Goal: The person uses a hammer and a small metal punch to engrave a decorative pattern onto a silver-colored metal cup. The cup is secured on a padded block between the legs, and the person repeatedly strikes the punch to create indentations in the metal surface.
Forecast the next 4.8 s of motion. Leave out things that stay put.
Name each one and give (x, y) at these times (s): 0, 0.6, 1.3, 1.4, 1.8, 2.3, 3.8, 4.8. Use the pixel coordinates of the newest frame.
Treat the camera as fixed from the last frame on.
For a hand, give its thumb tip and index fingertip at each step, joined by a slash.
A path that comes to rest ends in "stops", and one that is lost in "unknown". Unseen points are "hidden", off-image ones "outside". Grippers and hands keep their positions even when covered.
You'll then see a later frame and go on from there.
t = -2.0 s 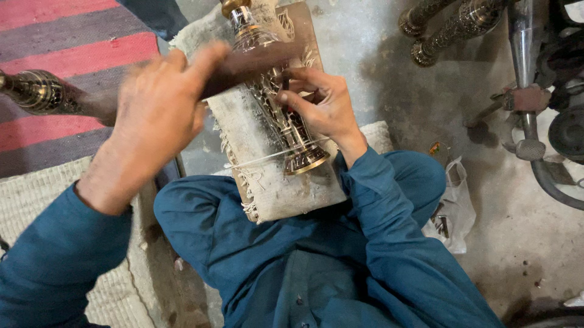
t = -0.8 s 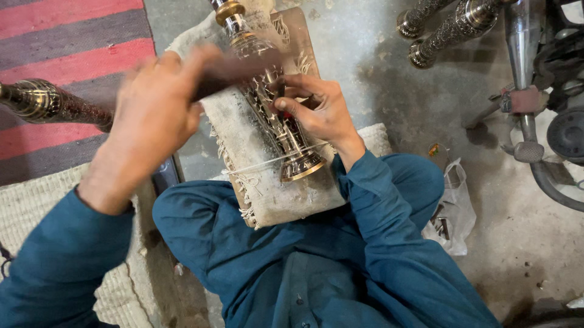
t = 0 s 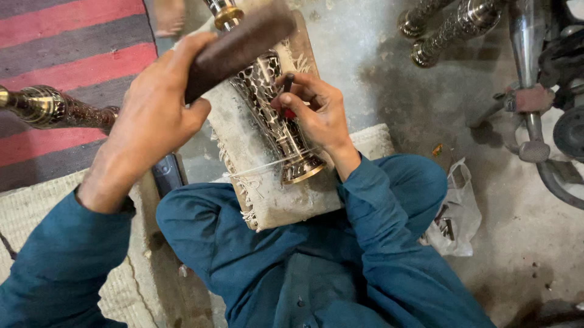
dark wooden mallet stick: (201, 77) (180, 74) (197, 98) (203, 97) (201, 70) (187, 74) (200, 54) (193, 48)
left hand: (205, 101)/(210, 33) (167, 88)/(204, 39) (208, 127)/(190, 94) (203, 123)/(192, 83) (194, 99)/(211, 42) (178, 86)/(210, 46) (198, 82)/(219, 23) (206, 71)/(203, 4)

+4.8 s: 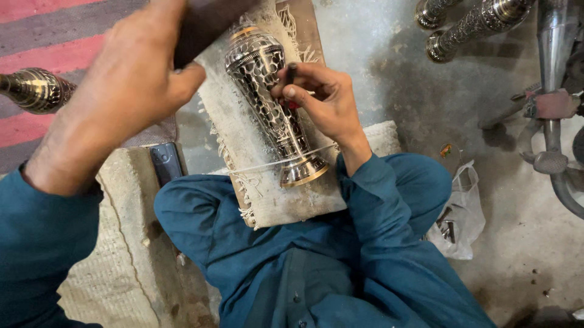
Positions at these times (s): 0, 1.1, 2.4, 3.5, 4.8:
dark wooden mallet stick: (187, 41) (210, 169) (203, 128) (189, 118) (188, 101)
small metal punch with red band: (291, 86) (296, 64) (262, 85) (263, 83) (268, 81)
left hand: (205, 61)/outside (331, 183)/(344, 165) (223, 151)/(205, 126) (204, 128)/(171, 85) (202, 118)/(170, 67)
right hand: (287, 89)/(283, 73) (294, 70)/(290, 50) (261, 97)/(254, 70) (262, 95)/(253, 70) (268, 87)/(260, 63)

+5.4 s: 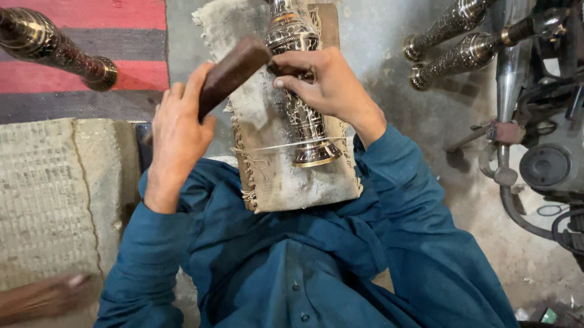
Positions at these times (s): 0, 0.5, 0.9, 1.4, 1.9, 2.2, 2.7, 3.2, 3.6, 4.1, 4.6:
dark wooden mallet stick: (210, 93) (218, 123) (223, 103) (241, 64) (240, 59) (221, 57) (242, 70) (244, 62) (249, 56) (233, 59) (220, 51)
small metal punch with red band: (277, 75) (324, 95) (320, 99) (317, 99) (317, 97) (314, 100) (316, 98) stops
left hand: (206, 118)/(204, 65) (246, 146)/(225, 102) (226, 125)/(222, 77) (235, 91)/(268, 24) (226, 70)/(277, 22) (228, 55)/(274, 22) (240, 96)/(268, 25) (239, 89)/(263, 16) (241, 88)/(262, 26) (225, 65)/(266, 28) (223, 47)/(263, 19)
right hand: (278, 84)/(273, 59) (321, 98)/(324, 82) (317, 99)/(321, 83) (313, 101)/(318, 87) (311, 101)/(319, 86) (315, 100)/(323, 82) (317, 98)/(319, 80) (313, 99)/(316, 83) (314, 98)/(316, 80) (314, 96)/(317, 76) (313, 95)/(317, 73)

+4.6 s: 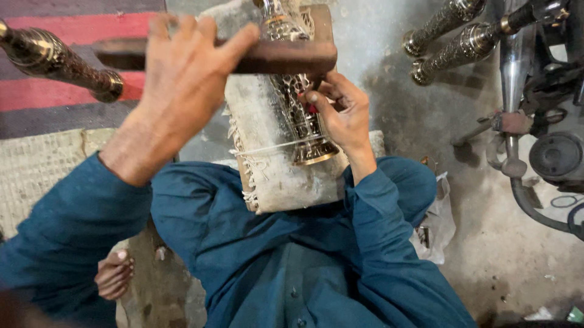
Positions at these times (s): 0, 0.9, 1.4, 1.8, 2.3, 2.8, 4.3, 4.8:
dark wooden mallet stick: (215, 56) (213, 52) (220, 90) (225, 99) (216, 81) (213, 89) (221, 71) (217, 63)
left hand: (218, 52)/(254, 22) (222, 60)/(252, 21) (238, 106)/(214, 57) (232, 119)/(221, 78) (210, 100)/(227, 46) (209, 111)/(218, 53) (215, 93)/(229, 44) (220, 90)/(215, 29)
right hand: (311, 95)/(314, 73) (308, 92)/(310, 74) (315, 86)/(312, 68) (305, 93)/(305, 74) (303, 95)/(302, 76) (306, 89)/(304, 72) (302, 92)/(301, 73) (302, 93)/(300, 75)

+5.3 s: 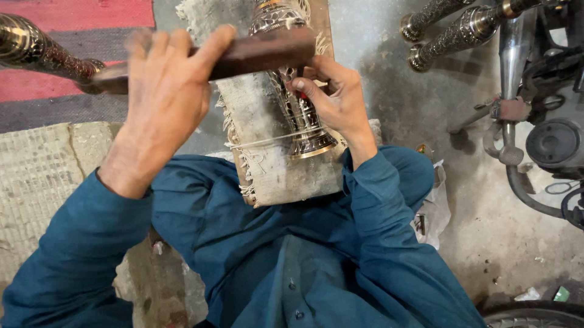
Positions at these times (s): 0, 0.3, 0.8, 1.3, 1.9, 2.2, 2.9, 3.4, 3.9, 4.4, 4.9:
dark wooden mallet stick: (206, 62) (205, 50) (196, 120) (209, 156) (210, 150) (200, 153) (208, 58) (194, 61) (195, 53) (208, 48) (192, 51)
small metal punch with red band: (300, 80) (298, 79) (340, 71) (336, 72) (298, 71) (292, 75) stops
left hand: (196, 69)/(226, 30) (199, 67)/(218, 14) (204, 139)/(192, 101) (288, 168)/(309, 142) (241, 153)/(228, 112) (210, 173)/(206, 148) (212, 84)/(215, 7) (199, 88)/(199, 18) (202, 77)/outside (212, 78)/(208, 6) (185, 71)/(208, 16)
right hand: (297, 81)/(294, 63) (295, 82)/(292, 63) (344, 62)/(344, 48) (333, 68)/(334, 53) (295, 76)/(290, 59) (290, 79)/(286, 60) (289, 84)/(285, 61) (290, 74)/(287, 54) (287, 80)/(284, 58) (288, 79)/(285, 55) (289, 78)/(286, 51)

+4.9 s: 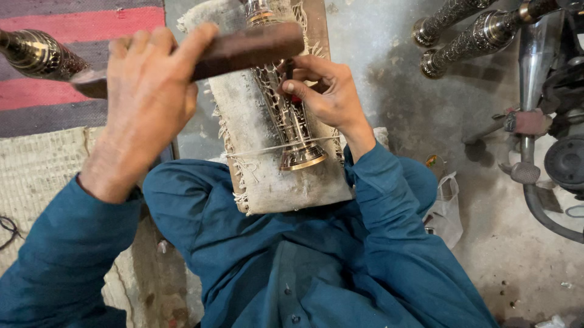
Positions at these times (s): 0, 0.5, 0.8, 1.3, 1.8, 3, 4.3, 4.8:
dark wooden mallet stick: (190, 62) (202, 52) (196, 63) (197, 58) (165, 93) (200, 107) (202, 94) (194, 91)
left hand: (185, 80)/(204, 29) (201, 82)/(200, 17) (190, 71)/(217, 28) (196, 80)/(213, 21) (211, 108)/(176, 74) (199, 132)/(190, 83) (196, 114)/(197, 67) (204, 110)/(185, 62)
right hand: (290, 86)/(287, 60) (290, 86)/(286, 65) (290, 85)/(288, 66) (292, 85)/(287, 62) (291, 87)/(282, 73) (280, 89)/(273, 69) (283, 89)/(277, 74) (282, 89)/(277, 69)

